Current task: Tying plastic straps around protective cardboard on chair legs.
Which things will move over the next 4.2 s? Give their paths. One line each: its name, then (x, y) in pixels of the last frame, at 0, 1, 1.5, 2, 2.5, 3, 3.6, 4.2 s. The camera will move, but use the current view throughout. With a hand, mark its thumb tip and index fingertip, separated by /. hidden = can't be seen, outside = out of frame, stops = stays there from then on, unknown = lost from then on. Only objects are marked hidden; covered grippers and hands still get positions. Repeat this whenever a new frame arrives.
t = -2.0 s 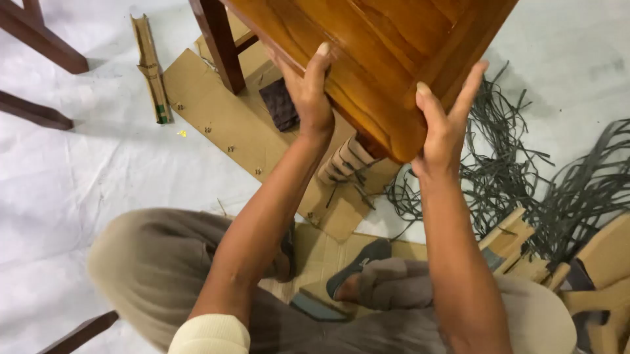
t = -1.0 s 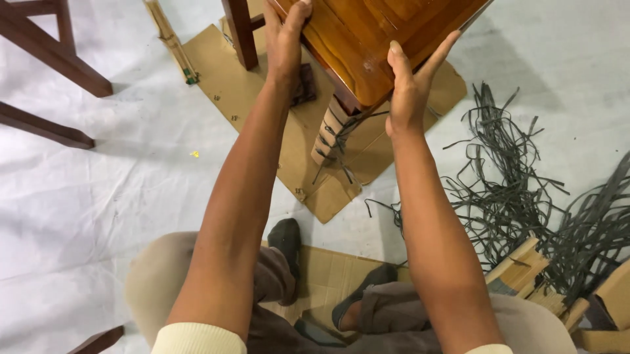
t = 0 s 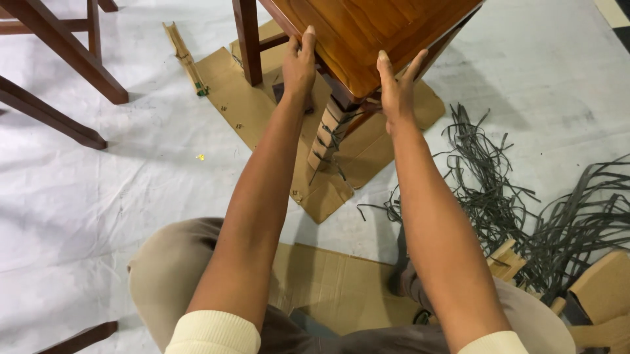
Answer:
glossy wooden chair: (359, 37) (351, 66) stops
dark plastic strap: hidden hidden hidden hidden (395, 222) (402, 217) (419, 206) (420, 201)
left hand: (309, 29)/(313, 36) (327, 222)/(323, 216) (346, 240)/(346, 229) (345, 242)/(347, 231) (347, 243)/(348, 232) (346, 245)/(347, 235) (346, 246)/(346, 237) (360, 229)/(359, 224)
right hand: (382, 55)/(428, 52) (380, 207)/(394, 195) (392, 232)/(399, 228) (390, 230)/(391, 225) (386, 228)/(388, 224) (402, 218)/(403, 220) (431, 200)/(429, 207) (426, 199)/(417, 197)

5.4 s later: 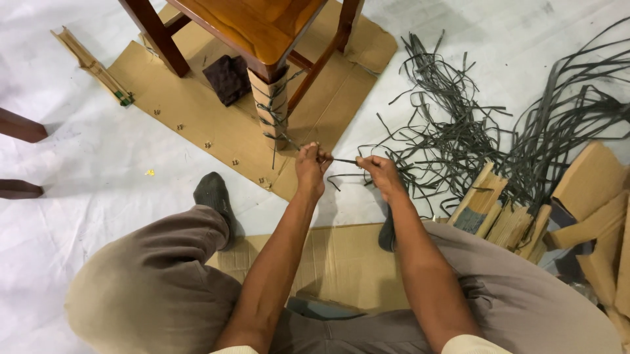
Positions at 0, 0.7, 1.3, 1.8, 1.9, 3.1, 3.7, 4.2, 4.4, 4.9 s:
dark plastic strap: (344, 160) (394, 162) hidden hidden hidden hidden hidden hidden hidden hidden
dark plastic strap: hidden hidden (385, 152) (389, 155) (390, 158) (333, 160) (342, 124) (325, 108) (300, 90) (297, 105)
left hand: (315, 143)/(318, 147) (346, 192)/(337, 180) (356, 223)/(344, 200) (353, 224)/(346, 209) (352, 225)/(346, 210) (330, 154)/(329, 167) (299, 134)/(291, 133) (251, 107)/(249, 106) (254, 102)/(251, 105) (289, 114)/(281, 111)
right hand: (358, 161)/(359, 168) (391, 165)/(395, 160) (374, 157)/(378, 152) (376, 168)/(382, 157) (381, 165)/(385, 159) (332, 171)/(331, 171) (396, 130)/(401, 125) (401, 120)/(406, 115) (396, 112)/(395, 94) (306, 114)/(301, 96)

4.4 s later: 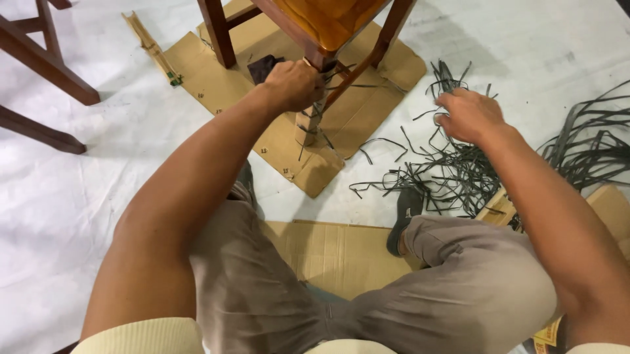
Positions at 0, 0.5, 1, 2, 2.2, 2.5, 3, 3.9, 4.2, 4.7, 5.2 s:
dark plastic strap: (359, 86) (356, 96) (353, 99) (350, 145) (324, 152) (324, 153) (318, 158) (314, 163) (312, 163) (315, 170) (311, 167)
left hand: (319, 88)/(314, 91) (348, 102)/(340, 100) (317, 103)/(313, 104) (291, 140)/(290, 131) (302, 130)/(302, 131) (311, 131)/(318, 127) (305, 145)/(308, 142) (302, 169)/(302, 170) (298, 167)/(301, 168) (310, 172)/(309, 172) (310, 171)/(311, 173)
right hand: (437, 118)/(438, 104) (364, 103)/(361, 89) (389, 100)/(391, 108) (344, 144)/(340, 148) (328, 144)/(323, 147) (327, 141)/(323, 137) (333, 152)/(332, 145) (331, 169)/(331, 171) (326, 173)/(325, 176) (320, 177)/(319, 180) (306, 179)/(309, 179)

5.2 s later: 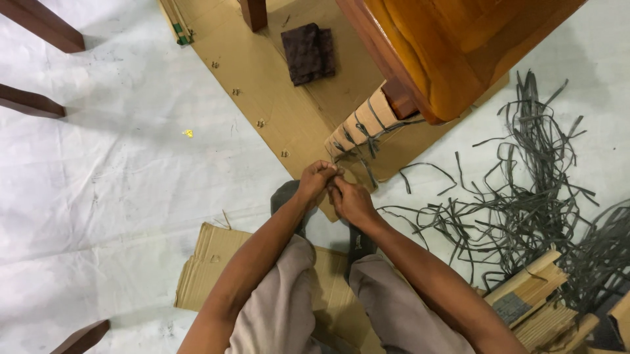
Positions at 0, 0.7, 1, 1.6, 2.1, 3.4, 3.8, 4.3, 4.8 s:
dark plastic strap: (337, 166) (335, 162) (335, 164) (334, 160) (337, 157) (341, 153) (340, 153) (341, 157) (341, 160)
left hand: (333, 166)/(334, 168) (336, 180)/(338, 181) (335, 180)/(337, 180) (328, 168)/(328, 162) (333, 157)/(334, 163) (325, 155)/(321, 154) (324, 153)/(317, 154) (328, 166)/(334, 162) (335, 170)/(337, 164)
right hand: (331, 188)/(333, 187) (335, 168)/(337, 157) (338, 168)/(336, 162) (339, 171)/(338, 167) (340, 166)/(340, 165) (358, 158)/(365, 156) (359, 159)/(365, 157) (350, 169)/(348, 163) (347, 164)/(343, 156)

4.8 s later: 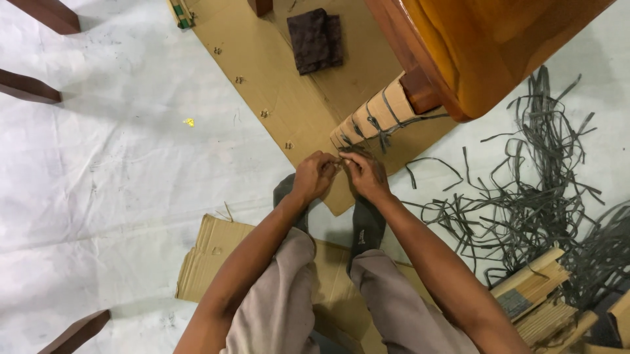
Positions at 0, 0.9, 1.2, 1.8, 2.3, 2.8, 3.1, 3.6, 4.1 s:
left hand: (334, 167)/(336, 161) (336, 150)/(335, 152) (336, 149)/(338, 152) (336, 152)/(339, 154) (338, 161)/(339, 153) (339, 159)/(339, 153) (340, 157)/(339, 150) (333, 149)/(337, 153) (332, 159)/(335, 154)

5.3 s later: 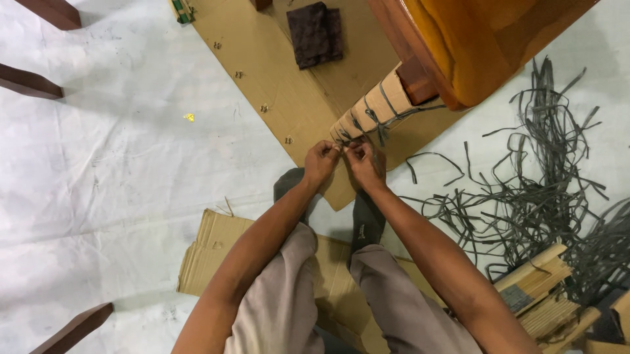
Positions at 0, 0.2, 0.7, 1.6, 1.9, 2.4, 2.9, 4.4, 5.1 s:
glossy wooden chair: (469, 37) (469, 37) (469, 37) (469, 37) (469, 37) (469, 37) (469, 37) outside outside
dark plastic strap: (342, 145) (341, 142) (340, 144) (340, 145) (342, 146) (346, 145) (344, 185) stops
left hand: (337, 148)/(337, 149) (337, 148)/(338, 148) (335, 147)/(336, 148) (338, 152)/(335, 148) (333, 146)/(329, 145) (325, 148)/(324, 144) (396, 100)/(342, 29) (370, 67)/outside (308, 84)/(277, 35)
right hand: (345, 147)/(353, 146) (346, 150)/(351, 148) (345, 153)/(344, 148) (345, 152)/(346, 149) (352, 150)/(351, 153) (364, 152)/(361, 158) (525, 85)/(495, 75) outside outside

